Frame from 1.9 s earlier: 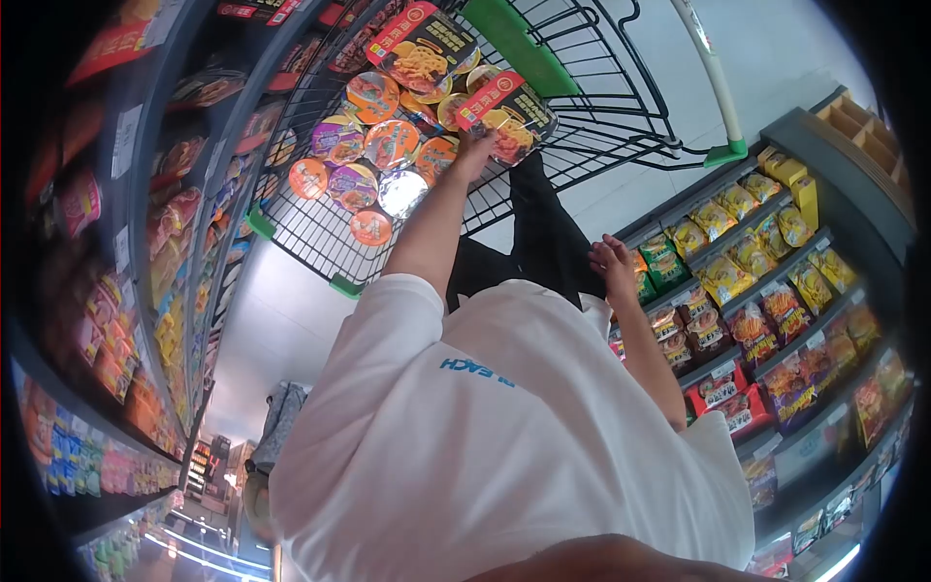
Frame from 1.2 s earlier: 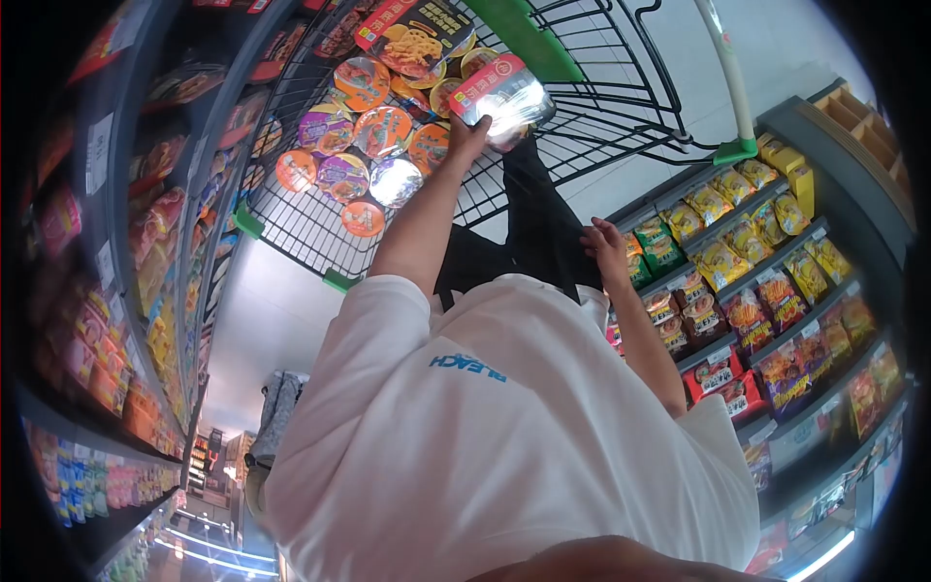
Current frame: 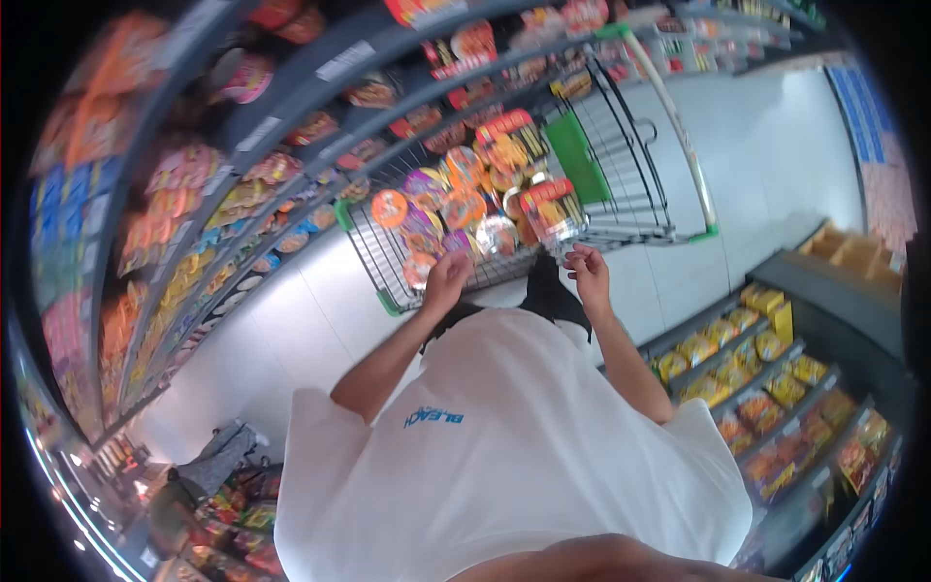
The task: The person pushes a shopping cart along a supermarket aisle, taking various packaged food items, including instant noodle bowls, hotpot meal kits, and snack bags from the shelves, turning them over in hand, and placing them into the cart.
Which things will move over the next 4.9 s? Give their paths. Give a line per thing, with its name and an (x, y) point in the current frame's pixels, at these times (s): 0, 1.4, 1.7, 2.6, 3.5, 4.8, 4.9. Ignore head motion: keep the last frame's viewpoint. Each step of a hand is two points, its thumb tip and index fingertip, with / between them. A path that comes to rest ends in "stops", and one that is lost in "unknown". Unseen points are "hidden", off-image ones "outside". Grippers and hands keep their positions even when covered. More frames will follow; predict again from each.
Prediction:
red and black hotpot meal box: hidden outside (432, 79) (403, 267) (456, 335) (345, 384) (360, 380)
left hand: (468, 262)/(465, 253) (386, 322)/(378, 311) (366, 310)/(338, 285) (376, 313)/(381, 271) (414, 360)/(367, 325) (259, 320)/(295, 277) (261, 310)/(305, 270)
right hand: (575, 255)/(573, 246) outside (459, 64)/(459, 19) (503, 207)/(452, 211) (513, 369)/(468, 218) (416, 420)/(408, 344) (428, 413)/(386, 304)

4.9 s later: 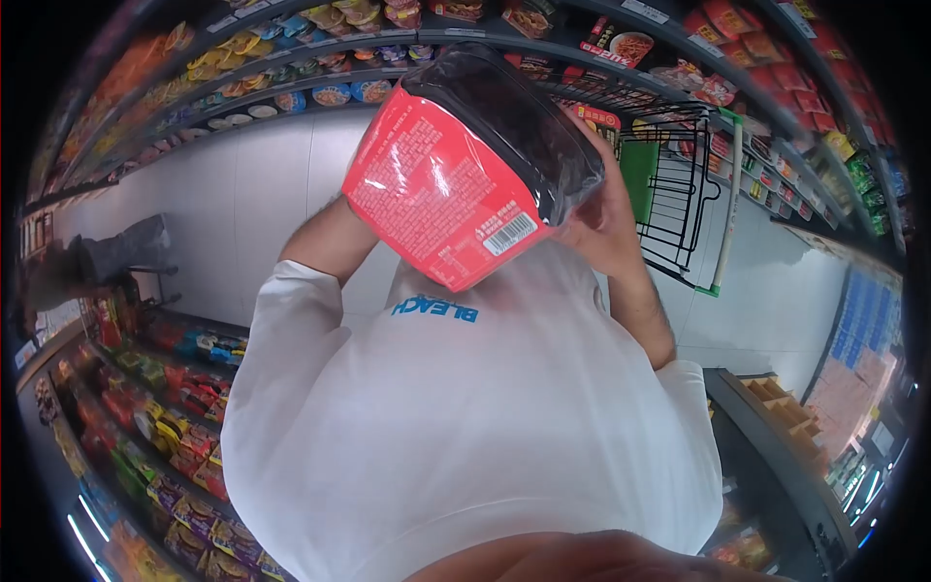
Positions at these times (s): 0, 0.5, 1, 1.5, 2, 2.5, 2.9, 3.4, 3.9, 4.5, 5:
red and black hotpot meal box: (473, 166) (487, 157) (509, 129) (605, 146) (610, 148) (570, 139) (504, 141) (518, 190) (530, 151) (530, 169) (530, 171)
left hand: (424, 44)/(497, 51) (427, 22)/(499, 43) (443, 91)/(500, 92) (562, 121)/(547, 70) (490, 112)/(536, 81) (444, 169)/(502, 98) (400, 57)/(497, 59) (490, 41)/(554, 95) (514, 152)/(504, 132) (527, 161)/(516, 147) (524, 166)/(521, 156)
right hand: (547, 226)/(577, 115) (562, 202)/(567, 162) (599, 145)/(564, 140) (635, 119)/(605, 97) (682, 157)/(691, 106) (660, 216)/(642, 170) (542, 263)/(544, 255) (567, 204)/(588, 149) (546, 179)/(563, 169) (613, 305)/(617, 303) (588, 319)/(590, 319)

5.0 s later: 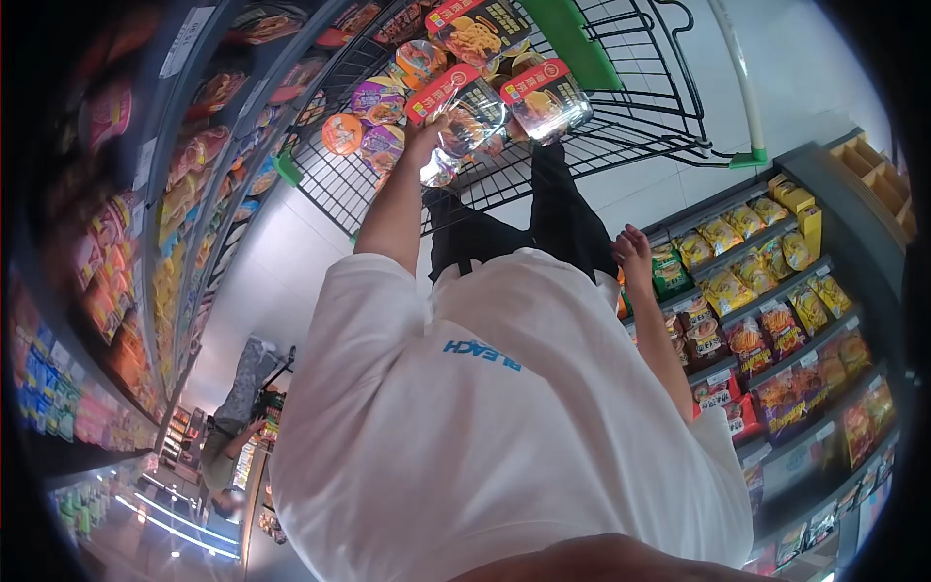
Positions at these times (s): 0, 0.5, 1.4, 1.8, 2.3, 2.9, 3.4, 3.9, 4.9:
wire shopping cart with green trim: (492, 111) (492, 111) (492, 111) (492, 111) (474, 91) (471, 94) (430, 128) (373, 167) (328, 214)
red and black hotpot meal box: (458, 113) (459, 109) (458, 107) (468, 63) stops
left hand: (447, 118)/(437, 106) (447, 114)/(435, 102) (453, 121)/(445, 123) (397, 191)/(363, 188) (379, 226)/(373, 227) (376, 240)/(375, 239) (345, 267)/(344, 265) (315, 291)/(316, 291) (292, 317)/(294, 316)
right hand: (622, 237)/(627, 227) (620, 237)/(623, 227) (616, 217)/(619, 205) (608, 125)/(612, 104) (732, 86)/(778, 77) (700, 74)/(739, 53) (638, 105)/(689, 77) (542, 147)/(592, 109) (198, 351)/(181, 347)

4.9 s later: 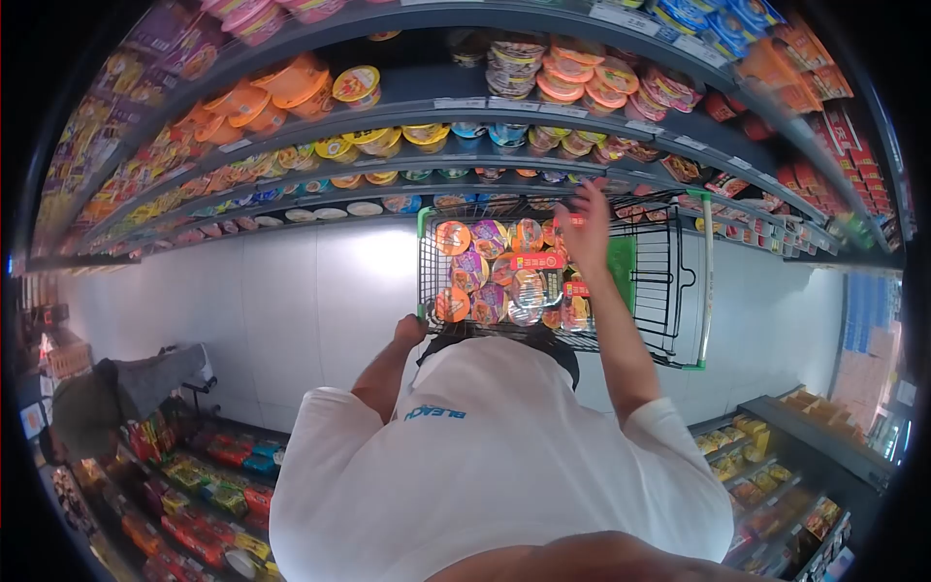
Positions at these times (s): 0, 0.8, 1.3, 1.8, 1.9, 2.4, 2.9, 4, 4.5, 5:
yellow and pink instant noodle bowl: (356, 87) (373, 77) (513, 218) (581, 272) (585, 273) (613, 272) (550, 260) (589, 271) (592, 267) (595, 274)
left hand: (426, 322)/(417, 326) (400, 313)/(388, 301) (522, 275)/(469, 201) (611, 311)/(624, 242) (616, 319)/(630, 246) (592, 361)/(588, 246) (516, 239)/(568, 233) (471, 316)/(468, 319) (476, 316)/(471, 318) (484, 319)/(476, 321)
right hand: (562, 207)/(585, 182) (360, 88)/(375, 68) (559, 197)/(515, 188) (634, 261)/(577, 245) (631, 271)/(574, 252) (578, 315)/(672, 254) (556, 350)/(620, 282) (584, 270)/(606, 261) (587, 267)/(608, 259) (592, 272)/(609, 263)

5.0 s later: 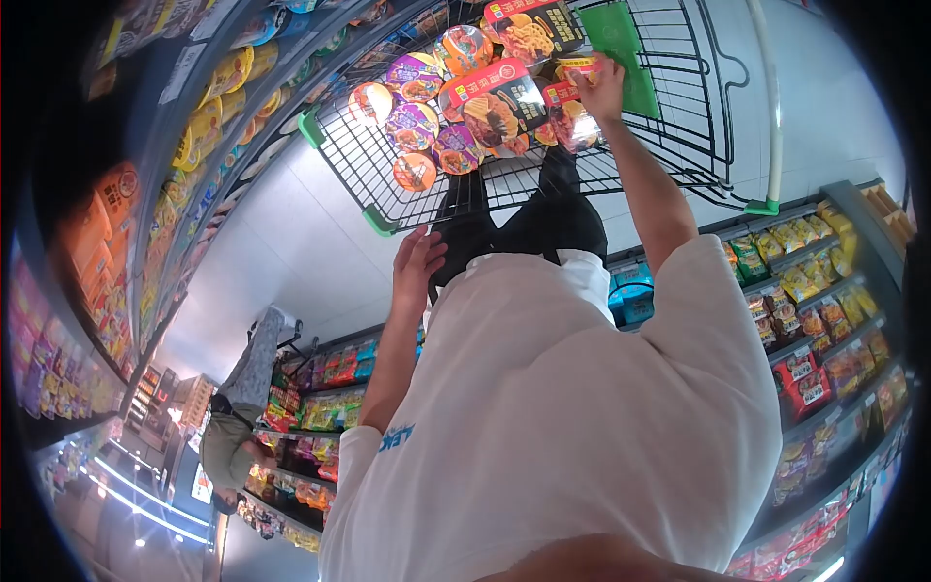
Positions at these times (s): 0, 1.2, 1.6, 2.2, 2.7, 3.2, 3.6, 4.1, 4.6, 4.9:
left hand: (423, 237)/(426, 228) (564, 113)/(557, 84) (558, 97)/(551, 75) (565, 104)/(564, 76) (546, 109)/(544, 82) (505, 135)/(493, 103) (458, 173)/(436, 143) (424, 231)/(393, 215) (370, 243)/(357, 232) (335, 261)/(324, 250)
right hand: (572, 73)/(592, 53) (568, 72)/(588, 49) (565, 76)/(593, 63) (570, 78)/(599, 65) (563, 76)/(593, 59) (565, 69)/(589, 50) (571, 68)/(598, 55) (557, 118)/(571, 92) (183, 118)/(164, 77) unknown

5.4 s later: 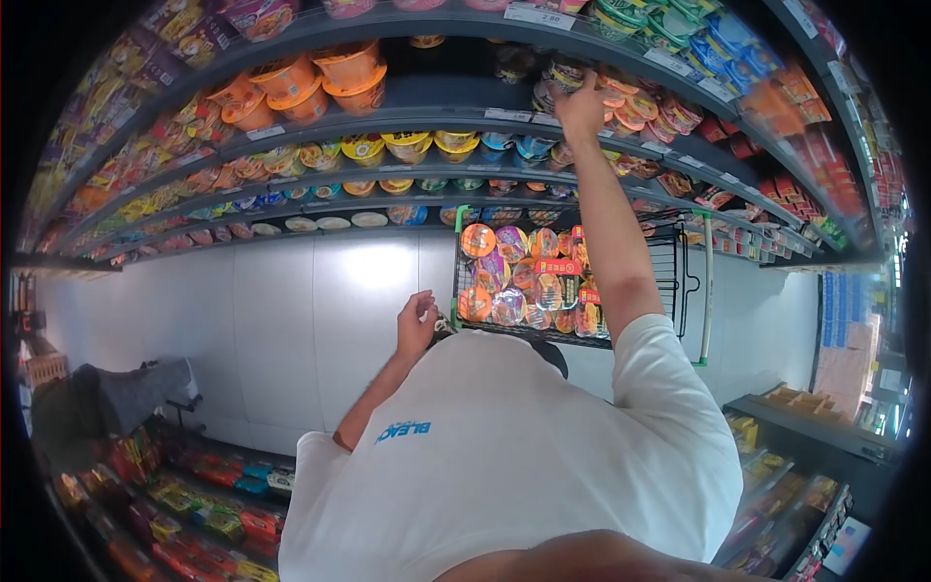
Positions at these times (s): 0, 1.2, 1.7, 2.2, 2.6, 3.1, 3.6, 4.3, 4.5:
brown instant noodle bowl with yellow stripe: (567, 76) (593, 281) (655, 303) (670, 323) (654, 303) (612, 321) (614, 285) (594, 280) (593, 281)
left hand: (433, 307)/(430, 293) (609, 313)/(612, 238) (647, 335)/(660, 261) (650, 354)/(658, 280) (647, 346)/(635, 264) (607, 336)/(602, 299) (603, 309)/(603, 283) (577, 277)/(569, 243) (579, 273)/(573, 239)
right hand: (553, 86)/(590, 72) (637, 255)/(570, 254) (673, 284)/(630, 273) (688, 346)/(687, 263) (664, 320)/(680, 260) (606, 332)/(618, 309) (604, 294)/(621, 279) (589, 288)/(604, 275) (588, 290)/(603, 275)

